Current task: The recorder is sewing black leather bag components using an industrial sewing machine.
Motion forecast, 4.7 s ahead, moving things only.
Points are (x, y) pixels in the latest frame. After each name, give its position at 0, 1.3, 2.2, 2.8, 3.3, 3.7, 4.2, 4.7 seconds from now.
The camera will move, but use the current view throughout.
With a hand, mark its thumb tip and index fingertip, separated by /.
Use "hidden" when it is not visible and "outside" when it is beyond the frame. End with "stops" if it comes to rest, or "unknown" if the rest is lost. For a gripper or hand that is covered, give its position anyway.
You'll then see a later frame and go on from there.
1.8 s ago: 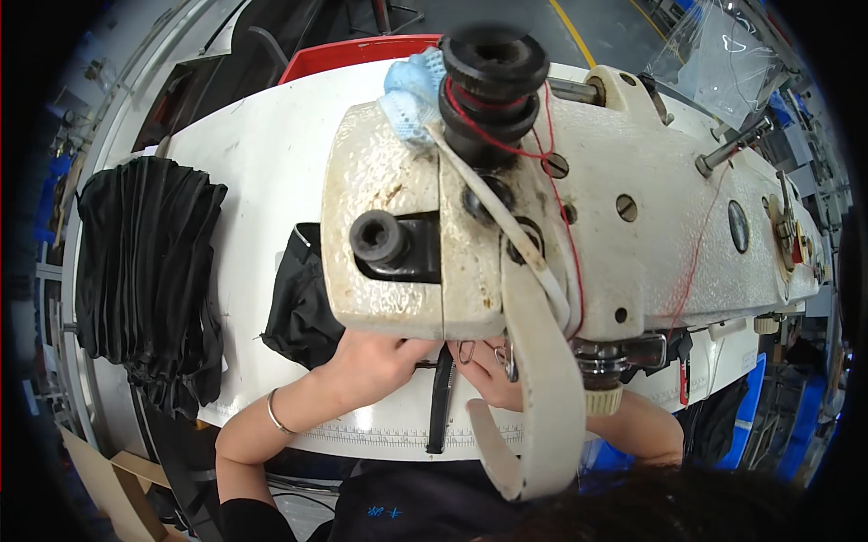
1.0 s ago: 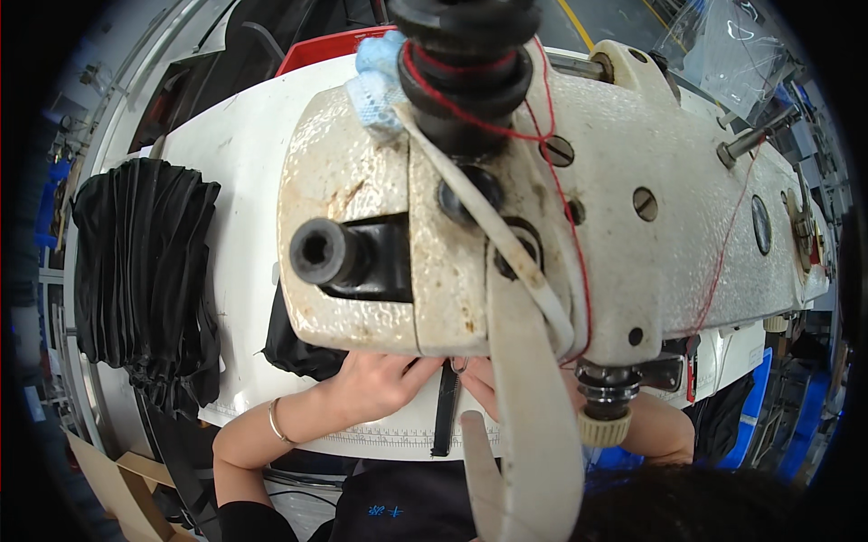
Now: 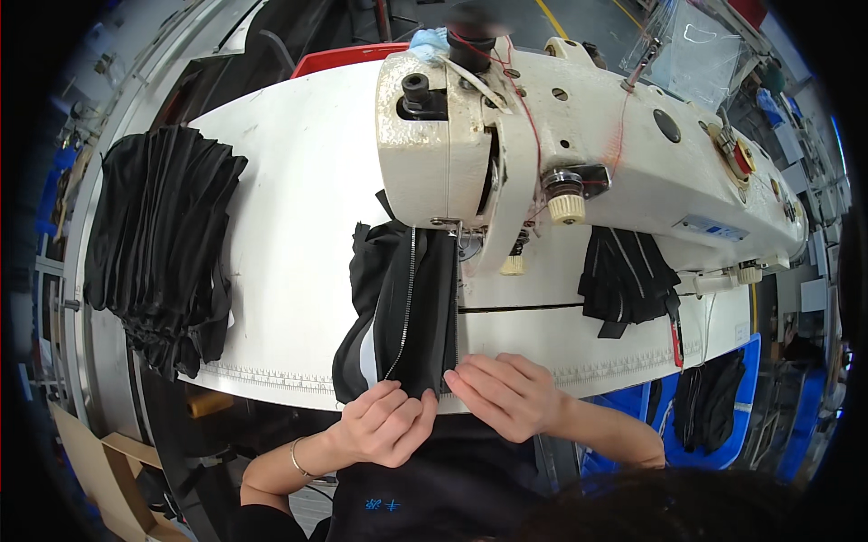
black bag panel with grey patch: (393, 312) (391, 315) hidden hidden hidden (331, 217) (367, 172) (355, 304)
black zipper strip: (450, 312) (454, 314) hidden hidden hidden hidden hidden (386, 276)
left hand: (417, 409)/(429, 395) (427, 399)/(442, 376) (406, 295)/(416, 277) (417, 313)/(435, 294) (416, 310)/(431, 295) (418, 301)/(428, 280) (420, 272)/(432, 248) (433, 430)/(430, 421)
right hand: (472, 392)/(459, 375) (482, 405)/(471, 384) (471, 327)/(473, 318) (465, 307)/(466, 297) (472, 307)/(465, 291) (480, 309)/(464, 294) (489, 287)/(484, 270) (420, 334)/(405, 341)

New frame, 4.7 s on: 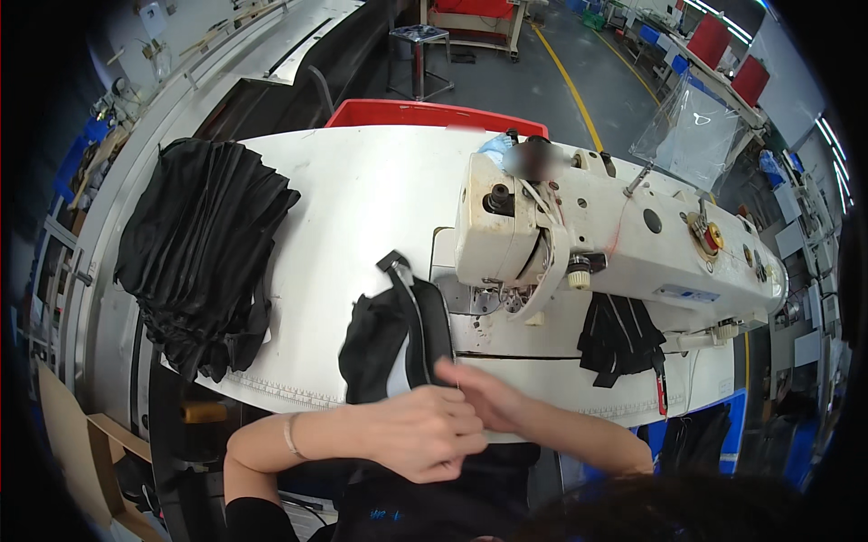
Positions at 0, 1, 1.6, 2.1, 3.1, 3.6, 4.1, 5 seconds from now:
black bag panel with grey patch: (393, 339) (653, 438) (618, 458) hidden hidden hidden hidden hidden
black bag panel with grey patch and label: hidden hidden hidden hidden (135, 220) outside (341, 353) (346, 348)
black zipper strip: (423, 318) (693, 428) hidden hidden hidden hidden hidden hidden
left hand: (449, 451)/(449, 442) (382, 377)/(383, 347) (401, 367)/(404, 349) (326, 361)/(323, 356) (157, 249)/(125, 222) (154, 276)/(166, 241) (355, 361)/(357, 347) (375, 290)/(387, 275)
right hand: (444, 372)/(429, 377) (665, 460)/(672, 435) (586, 450)/(608, 433) (658, 434)/(657, 440) (166, 253)/(170, 250) outside (367, 431)/(362, 412) (388, 360)/(376, 337)

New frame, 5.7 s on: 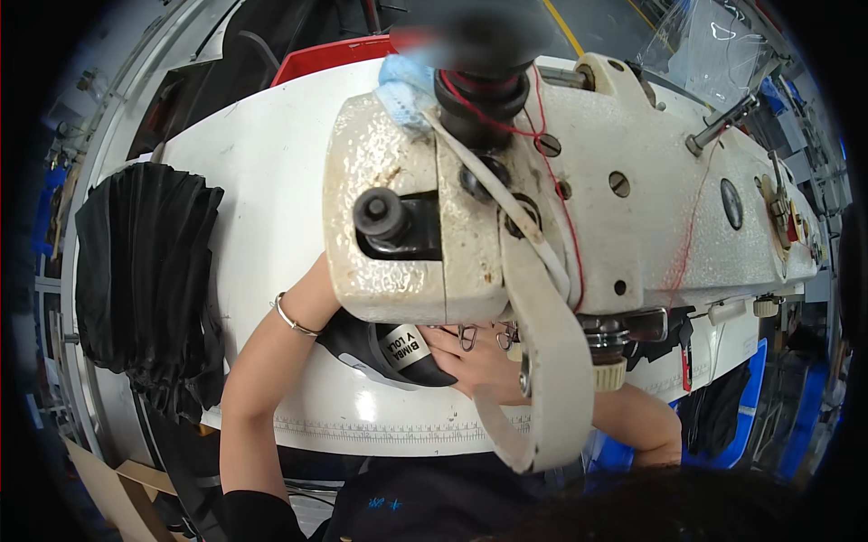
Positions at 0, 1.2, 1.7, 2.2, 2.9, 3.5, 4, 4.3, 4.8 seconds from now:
black bag panel with grey patch and label: (387, 346) (373, 329) (373, 329) (373, 329) (373, 329) (373, 329) (373, 329) (373, 329) (359, 295)
black zipper strip with tab: hidden hidden hidden hidden (594, 461) (453, 463) (446, 483) (462, 509) (472, 411)
left hand: (433, 221)/(442, 195) (456, 413)/(467, 406) (590, 271)/(606, 251) (607, 239)/(609, 222) (577, 452)/(595, 415) (447, 470)/(449, 454) (242, 424)/(233, 408) (443, 521)/(459, 517) (402, 376)/(410, 338)
right hand: (454, 359)/(429, 331) (597, 222)/(605, 191) (635, 197)/(637, 169) (636, 210)/(635, 195) (603, 463)/(593, 447) (464, 453)/(461, 449) (649, 453)/(644, 443) (446, 520)/(437, 506) (487, 423)/(467, 399)

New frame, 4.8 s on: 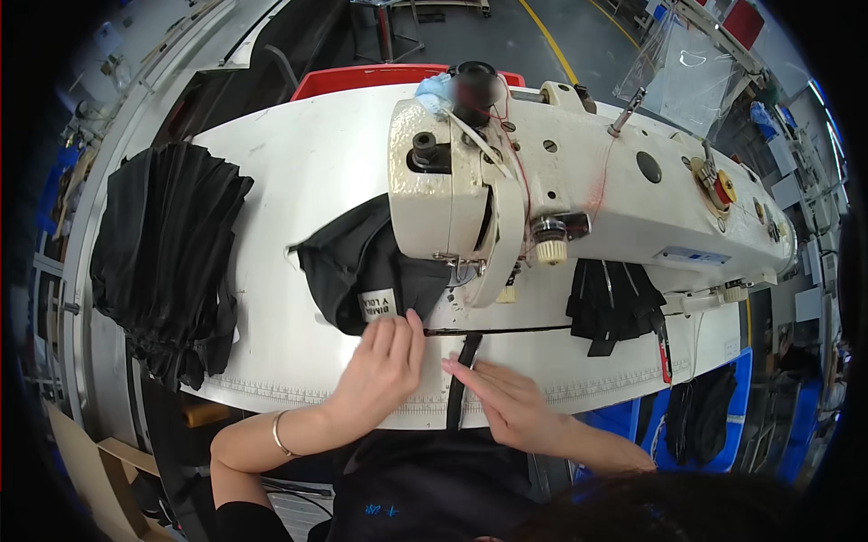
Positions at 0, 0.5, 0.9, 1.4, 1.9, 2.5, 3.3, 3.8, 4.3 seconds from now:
black bag panel with grey patch and label: (369, 268) (333, 254) (319, 260) (313, 261) (313, 262) (322, 257) (334, 246) (340, 242) (355, 252)
black zipper strip with tab: (460, 382) (459, 376) (454, 380) (447, 382) (447, 382) (449, 372) (447, 365) stops
left hand: (398, 353)/(407, 316) (420, 327)/(435, 307) (412, 317)/(429, 297) (401, 335)/(418, 318) (400, 335)/(418, 322) (407, 325)/(431, 309) (411, 320)/(431, 303) (416, 306)/(434, 288) (394, 325)/(402, 303)
right hand: (474, 397)/(455, 368) (474, 335)/(461, 313) (465, 353)/(452, 328) (456, 349)/(445, 330) (449, 351)/(437, 338) (455, 344)/(448, 337) (459, 326)/(455, 321) (471, 320)/(474, 304) (476, 344)/(454, 328)

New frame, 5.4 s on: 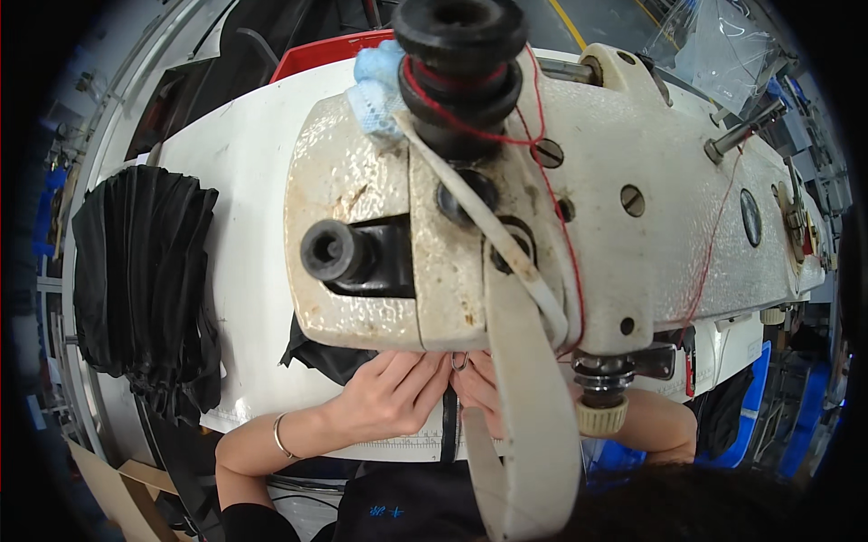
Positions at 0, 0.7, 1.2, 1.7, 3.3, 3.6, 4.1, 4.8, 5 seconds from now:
black bag panel with grey patch and label: (325, 355) (306, 306) (376, 307) (379, 352) (382, 354) (384, 359) (386, 351) (438, 366) hidden
black zipper strip with tab: (449, 413) (450, 398) (451, 405) (457, 395) (455, 388) (454, 389) (457, 380) (452, 377) (456, 367)
left hand: (418, 382)/(437, 359) (409, 349)/(437, 328) (395, 419)/(395, 408) (401, 451)/(407, 440) (406, 457)/(424, 439) (420, 457)/(435, 442) (427, 453)/(441, 436) (425, 362)/(447, 336) (420, 343)/(439, 321)
right hand: (484, 393)/(473, 380) (481, 360)/(452, 343) (457, 475)/(433, 460) (445, 503)/(445, 445) (477, 474)/(467, 454) (471, 478)/(461, 457) (471, 477)/(462, 457) (479, 384)/(460, 364) (475, 370)/(449, 356)

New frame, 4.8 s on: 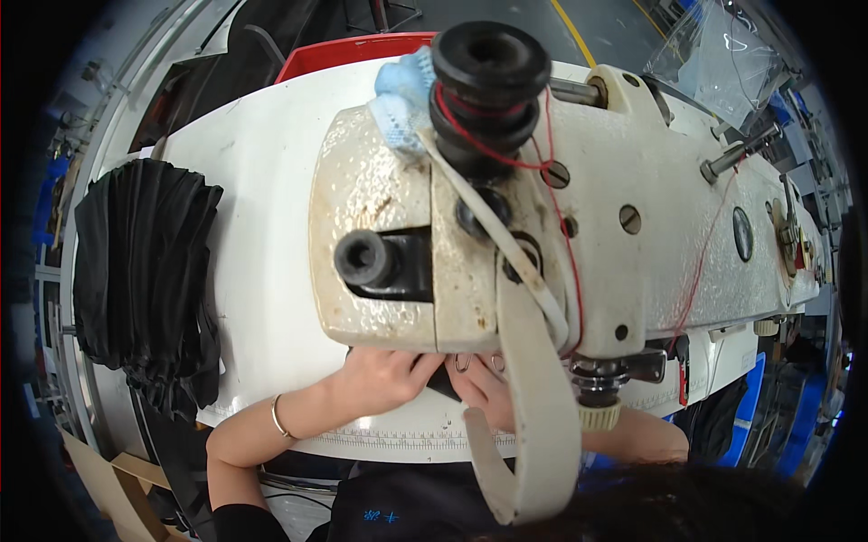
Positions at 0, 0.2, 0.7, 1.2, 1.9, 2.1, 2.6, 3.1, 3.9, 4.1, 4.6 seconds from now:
black bag panel with grey patch and label: (434, 369) hidden hidden hidden (329, 186) (331, 345) (295, 360) (284, 361) (300, 284) stops
black zipper strip with tab: (448, 379) (452, 370) (460, 368) (469, 365) (491, 379) (419, 482) (418, 373) (426, 389) (432, 399) (433, 399) (442, 377)
left hand: (422, 364)/(444, 339) (417, 345)/(437, 325) (410, 362)/(422, 332) (403, 358)/(432, 328) (386, 307)/(392, 282) (397, 399)/(425, 386) (358, 389)/(352, 351) (407, 352)/(405, 328) (429, 274)/(441, 231) (423, 276)/(436, 236) (300, 392)/(308, 367)
right hand: (474, 387)/(456, 367) (470, 373)/(445, 359) (472, 356)/(468, 348) (485, 364)/(462, 341) (474, 351)/(460, 321) (439, 498)/(411, 473) (412, 340)/(414, 336) (434, 385)/(421, 372) (489, 329)/(460, 313) (482, 335)/(456, 313) (450, 495)/(423, 477)

